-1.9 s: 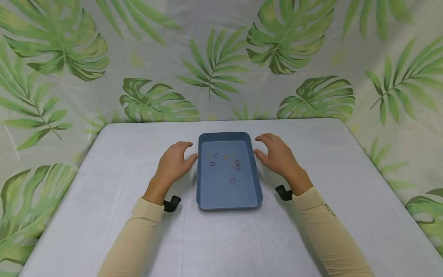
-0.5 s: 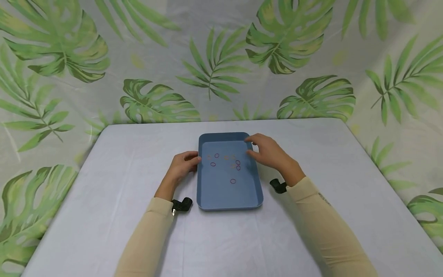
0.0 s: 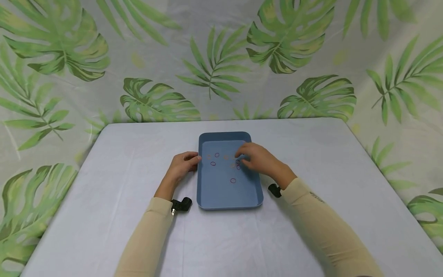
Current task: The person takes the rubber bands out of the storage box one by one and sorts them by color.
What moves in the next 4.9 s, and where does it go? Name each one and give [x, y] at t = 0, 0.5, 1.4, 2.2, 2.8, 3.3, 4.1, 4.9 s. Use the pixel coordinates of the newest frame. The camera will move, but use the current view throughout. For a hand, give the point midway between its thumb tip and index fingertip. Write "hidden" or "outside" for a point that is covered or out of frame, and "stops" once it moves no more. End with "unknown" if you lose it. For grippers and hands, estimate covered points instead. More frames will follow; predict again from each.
red rubber band: [238, 167] hidden hidden [243, 151] [266, 142] [275, 143] [276, 150] [276, 151]
right hand: [241, 159] [240, 165] [240, 165] [247, 150] [270, 140] [277, 142] [279, 147] [278, 149]

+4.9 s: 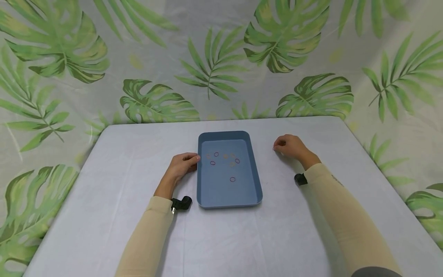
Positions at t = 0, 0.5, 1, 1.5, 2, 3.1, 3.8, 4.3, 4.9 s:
right hand: [276, 148] [278, 146] [276, 140] [250, 143] [237, 161] [235, 177] stops

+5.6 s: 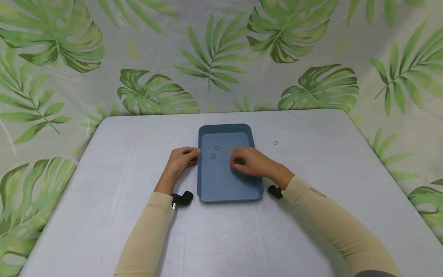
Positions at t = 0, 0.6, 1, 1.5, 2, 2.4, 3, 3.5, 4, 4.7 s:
red rubber band: [232, 168] [245, 148] [263, 140] [273, 143] [280, 142] [291, 138] [285, 140] [281, 142] stops
right hand: [235, 167] [248, 146] [265, 137] [275, 141] [284, 138] [293, 135] [287, 138] [284, 141] [283, 141] [272, 133]

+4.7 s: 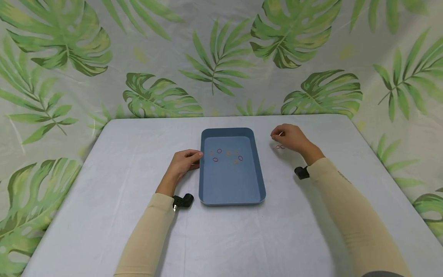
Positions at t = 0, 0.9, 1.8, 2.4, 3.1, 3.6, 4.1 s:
right hand: [274, 137] [245, 146] [242, 154] stops

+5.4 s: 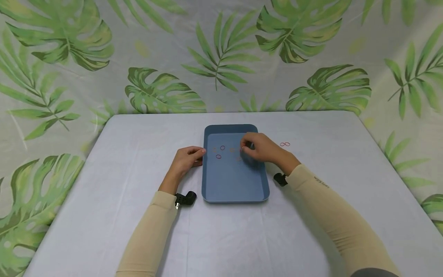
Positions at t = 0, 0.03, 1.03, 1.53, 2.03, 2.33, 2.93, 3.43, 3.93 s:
red rubber band: [242, 152] [242, 151] [266, 135] [288, 135] [301, 138] [297, 139] [295, 143] stops
right hand: [245, 148] [245, 147] [270, 134] [292, 133] [304, 136] [301, 139] [298, 141] stops

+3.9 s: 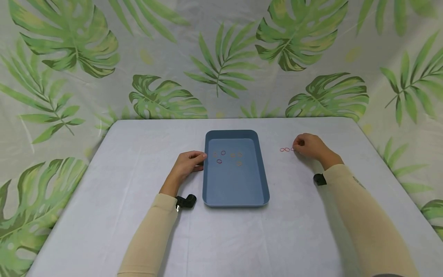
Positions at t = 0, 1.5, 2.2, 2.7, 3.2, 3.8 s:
right hand: [296, 147] [242, 139] [230, 140] [225, 147] stops

